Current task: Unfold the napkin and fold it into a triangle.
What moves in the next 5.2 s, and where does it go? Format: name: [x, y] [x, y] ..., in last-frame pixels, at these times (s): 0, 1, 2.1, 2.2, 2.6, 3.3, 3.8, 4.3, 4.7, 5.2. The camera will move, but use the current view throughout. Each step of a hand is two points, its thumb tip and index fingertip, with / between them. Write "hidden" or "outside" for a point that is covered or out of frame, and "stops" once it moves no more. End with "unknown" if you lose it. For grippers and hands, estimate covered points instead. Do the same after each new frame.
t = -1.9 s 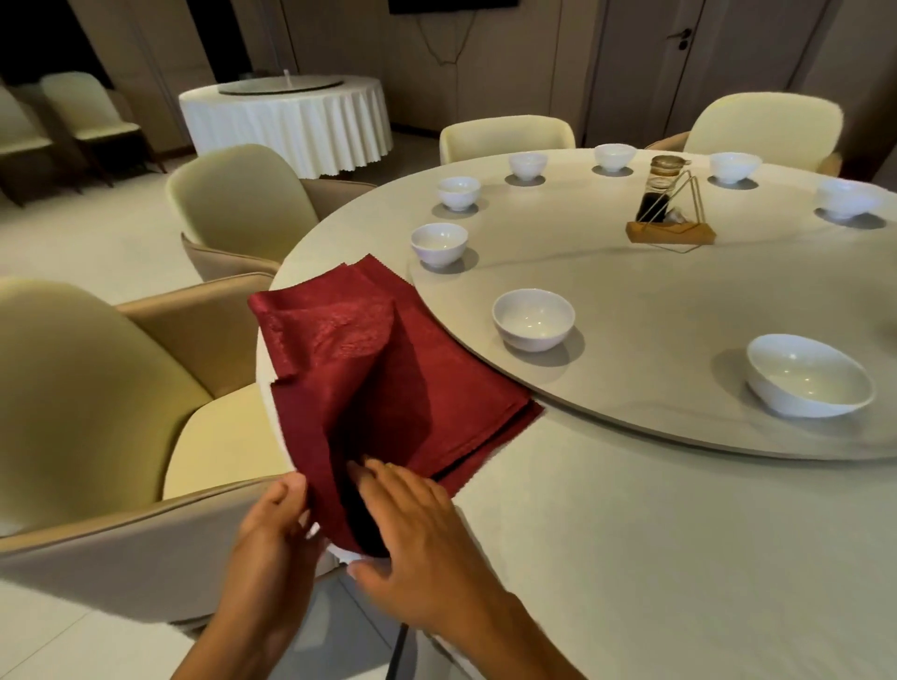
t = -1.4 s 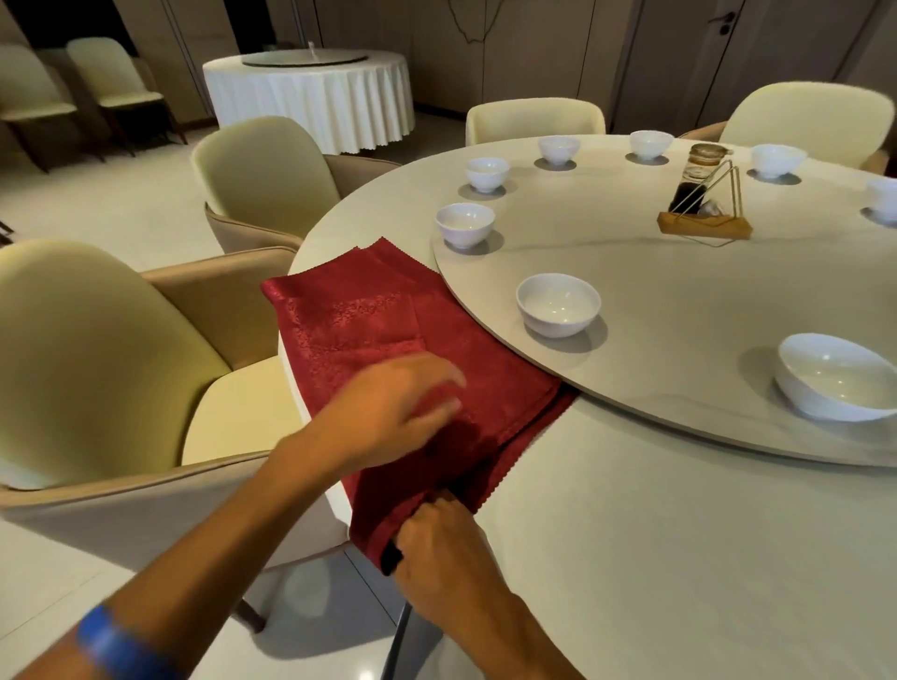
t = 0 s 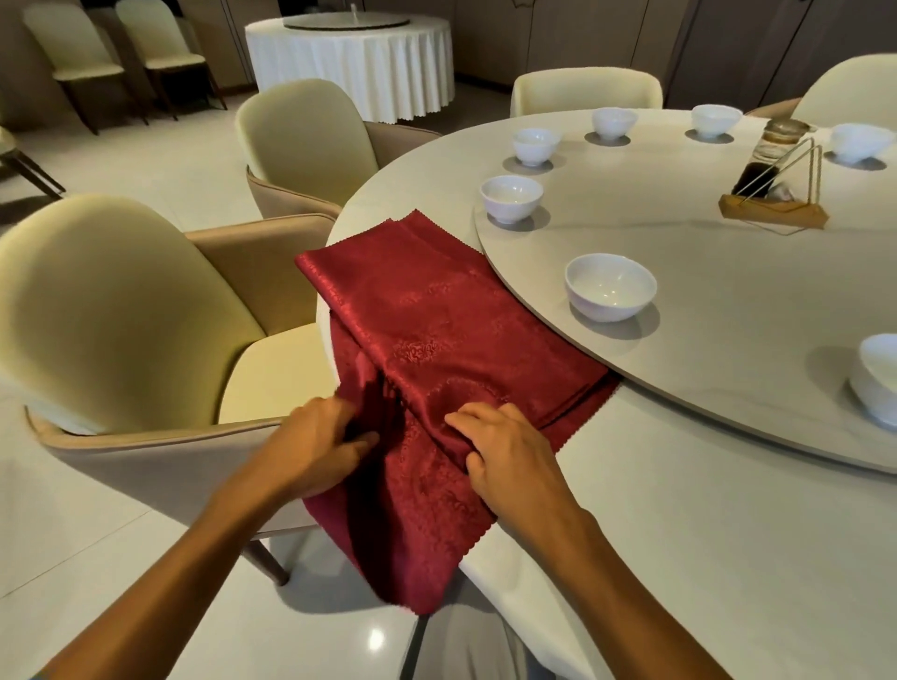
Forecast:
red cloth napkin: [399, 512] [557, 551] [716, 616] [702, 604] [696, 609] [702, 605] [728, 633] [746, 512] [761, 557] [751, 563]
stack of folded red napkins: [448, 336] [435, 312] [442, 311] stops
left hand: [378, 443]/[349, 451] [399, 354]/[410, 343] [599, 449]/[592, 427] [622, 459]/[609, 421] [633, 476]/[599, 456] [638, 457]/[619, 446] [687, 478]/[675, 470] [627, 382]/[646, 315] [634, 527]/[650, 470] outside/[626, 623]
right hand: [480, 448]/[448, 413] [732, 588]/[763, 612] outside outside [886, 505]/outside [892, 506]/outside outside outside [885, 666]/[838, 583] outside

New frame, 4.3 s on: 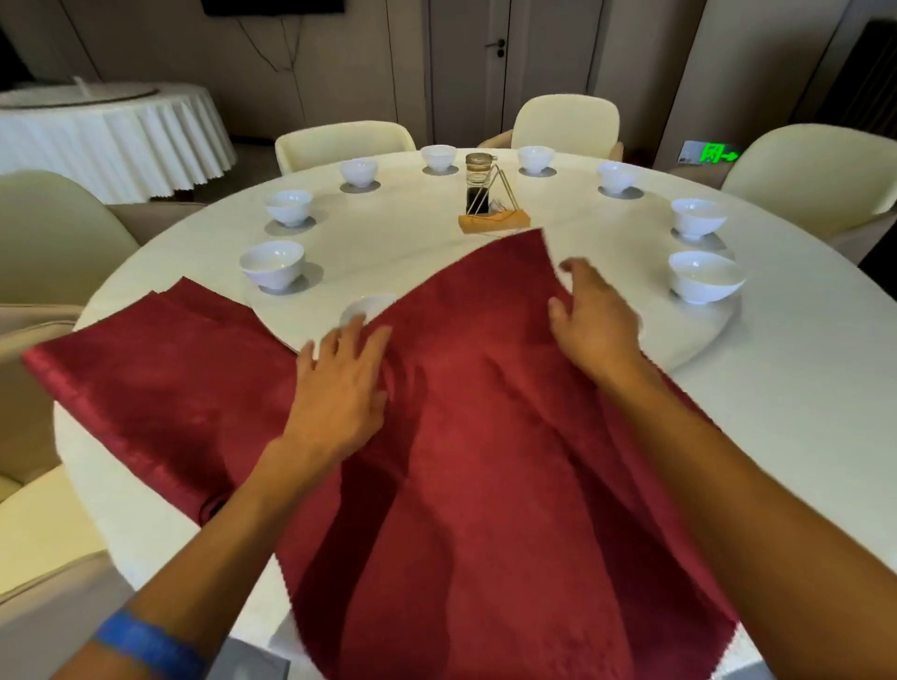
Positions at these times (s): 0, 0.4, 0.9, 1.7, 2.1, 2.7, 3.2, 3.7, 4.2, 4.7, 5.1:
red cloth napkin: [498, 470] [508, 502] [499, 510] [518, 487] [511, 481] [512, 479] [512, 479] [512, 479] [508, 475] stops
left hand: [383, 400]/[381, 339] [410, 525]/[425, 467] outside/[422, 614] [398, 446]/[400, 431] [388, 564]/[409, 495] [226, 478]/[243, 424] [421, 544]/[418, 491] [432, 556]/[425, 534] [424, 403]/[410, 379] [420, 406]/[424, 383] [414, 408]/[420, 385]
right hand: [555, 300]/[562, 276] [589, 543]/[567, 494] outside/[578, 618] [623, 463]/[631, 446] [593, 548]/[572, 489] [490, 531]/[483, 470] [503, 475]/[506, 428] [536, 468]/[540, 425] [509, 388]/[515, 358] [510, 384]/[514, 351] [506, 374]/[511, 345]

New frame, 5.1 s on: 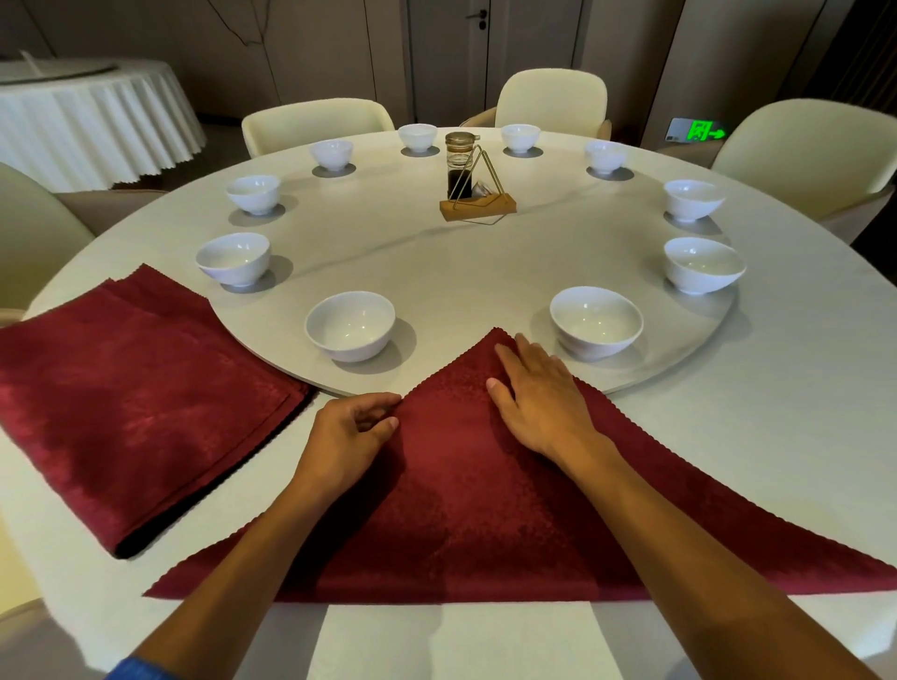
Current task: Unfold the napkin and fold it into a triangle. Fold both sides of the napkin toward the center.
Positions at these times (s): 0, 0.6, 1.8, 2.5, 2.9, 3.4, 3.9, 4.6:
left hand: [393, 421]/[399, 394] [392, 412]/[397, 397] [389, 418]/[397, 418] [512, 596]/[502, 535] [510, 590]/[504, 532] [512, 591]/[503, 534] [192, 636]/[177, 547] [234, 457]/[236, 441]
right hand: [493, 380]/[499, 347] [491, 381]/[495, 349] [532, 560]/[542, 520] [812, 550]/[822, 492] [633, 577]/[636, 519] [538, 553]/[546, 513] [531, 563]/[546, 513] [443, 617]/[462, 572]

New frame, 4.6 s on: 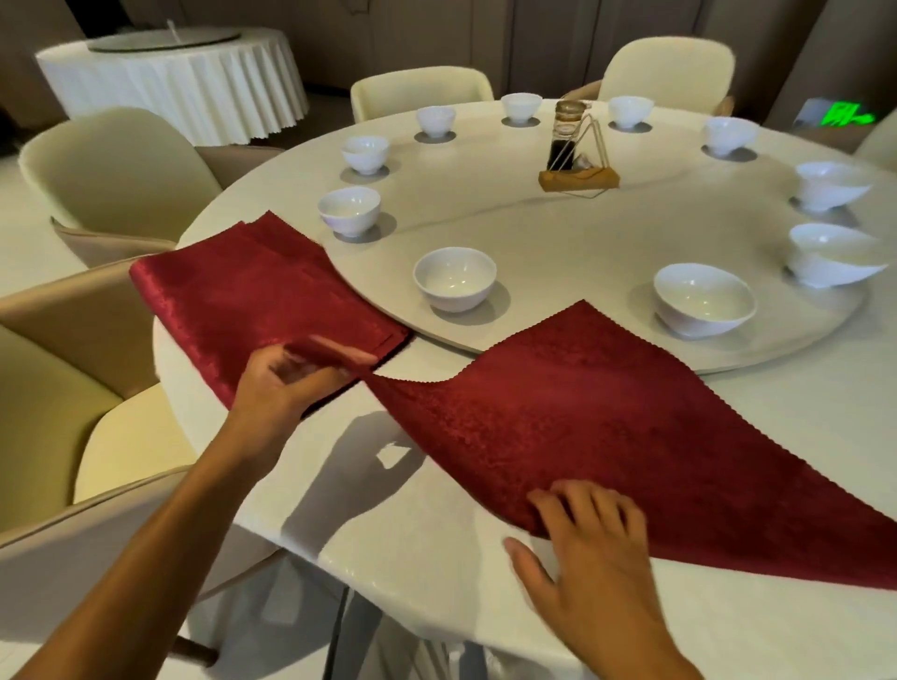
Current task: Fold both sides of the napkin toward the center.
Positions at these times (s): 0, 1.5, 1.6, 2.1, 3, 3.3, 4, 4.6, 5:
red cloth napkin: [589, 442] [634, 449] [633, 450] [637, 449] [631, 448] [629, 447] [627, 449] [623, 440] [576, 421]
left hand: [367, 366]/[368, 353] [467, 391]/[463, 381] [468, 392]/[463, 382] [461, 384]/[456, 375] [500, 483]/[489, 417] [553, 513]/[539, 459] [588, 539]/[556, 473] [608, 566]/[553, 478] [613, 581]/[575, 474]
right hand: [524, 539]/[541, 508] [586, 514]/[584, 518] [586, 520]/[586, 528] [590, 535]/[603, 553] [593, 534]/[606, 555] [591, 536]/[605, 556] [641, 586]/[613, 567] outside [610, 299]/[600, 297]

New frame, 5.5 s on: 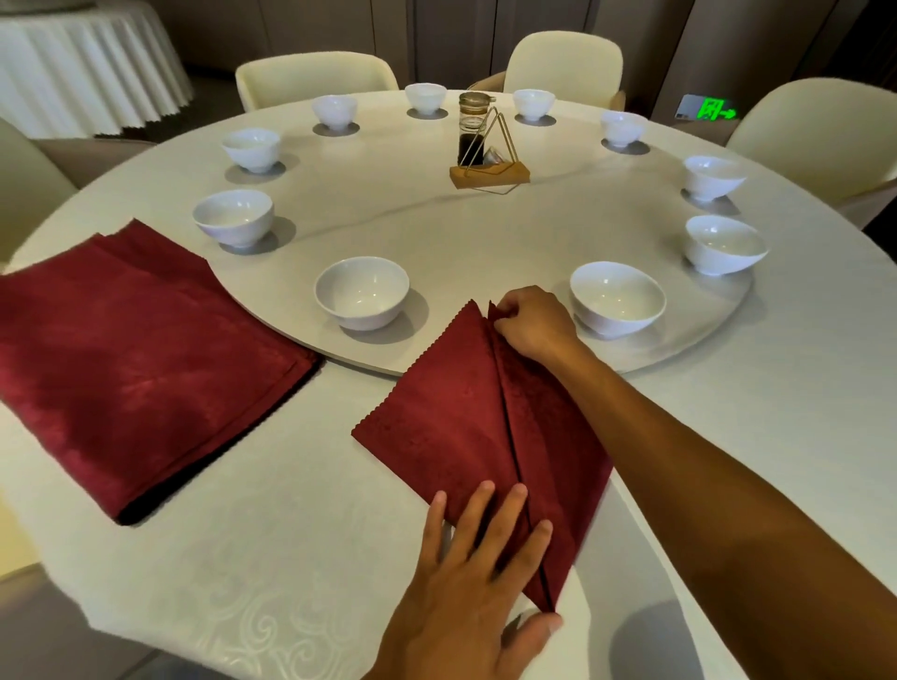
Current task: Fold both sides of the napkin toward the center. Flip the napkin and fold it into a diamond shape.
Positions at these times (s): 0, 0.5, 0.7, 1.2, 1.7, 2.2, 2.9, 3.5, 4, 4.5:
red cloth napkin: [491, 435] [503, 424] [500, 446] [498, 447] [499, 452] [502, 455] [502, 445] [574, 601] [521, 569] [527, 579]
left hand: [553, 623]/[543, 528] [550, 564]/[537, 544] [523, 585]/[523, 554] [523, 591]/[516, 562] [530, 587]/[522, 557] [460, 582]/[471, 535] [475, 566]/[527, 515] [542, 462]/[524, 467] [501, 457]/[504, 450] [455, 477]/[470, 442]
right hand: [502, 325]/[492, 320] [590, 481]/[573, 477] [571, 603]/[547, 553] [594, 531]/[581, 475] [569, 568]/[549, 500] [558, 579]/[538, 521] [552, 557]/[527, 500] [696, 526]/[663, 518] [595, 492]/[578, 491] [622, 508]/[604, 500]

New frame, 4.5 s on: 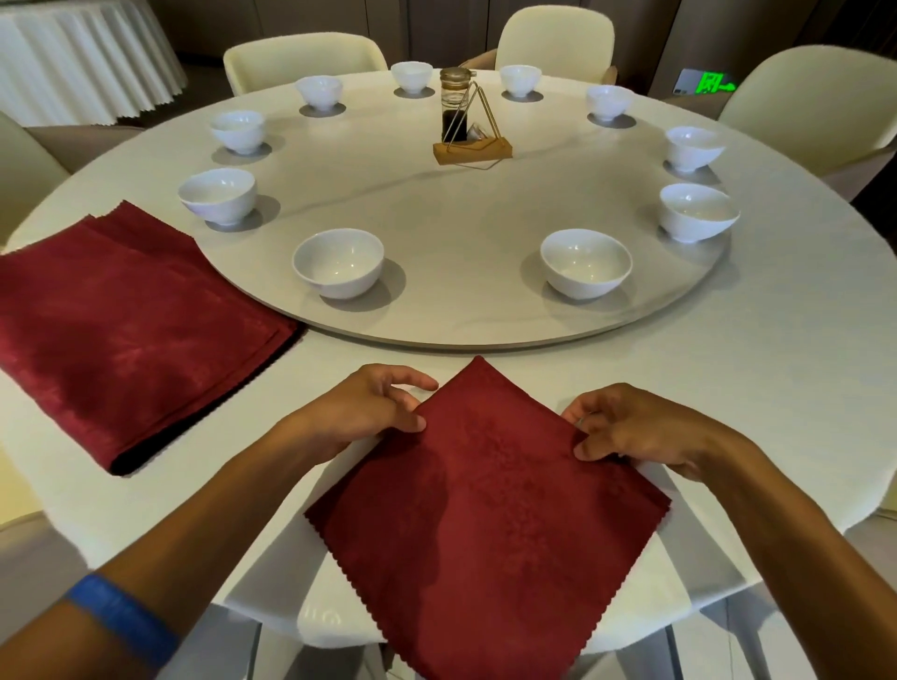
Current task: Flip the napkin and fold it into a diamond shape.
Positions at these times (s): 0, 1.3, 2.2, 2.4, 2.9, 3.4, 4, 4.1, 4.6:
red cloth napkin: [488, 519] [480, 535] [480, 524] [475, 516] [480, 540] [478, 537] [480, 437] [480, 436] [485, 492]
left hand: [423, 428]/[438, 397] [473, 410]/[477, 366] [467, 380]/[473, 366] [463, 375]/[470, 358] [368, 480]/[378, 459] [426, 431]/[433, 410] [436, 355]/[449, 336] [434, 363]/[450, 337] [403, 537]/[438, 513]
right hand: [578, 454]/[562, 447] [481, 405]/[479, 367] [476, 373]/[476, 379] [479, 371]/[477, 364] [588, 477]/[592, 480] [523, 423]/[541, 441] [526, 347]/[516, 335] [537, 361]/[527, 345] [553, 522]/[527, 498]

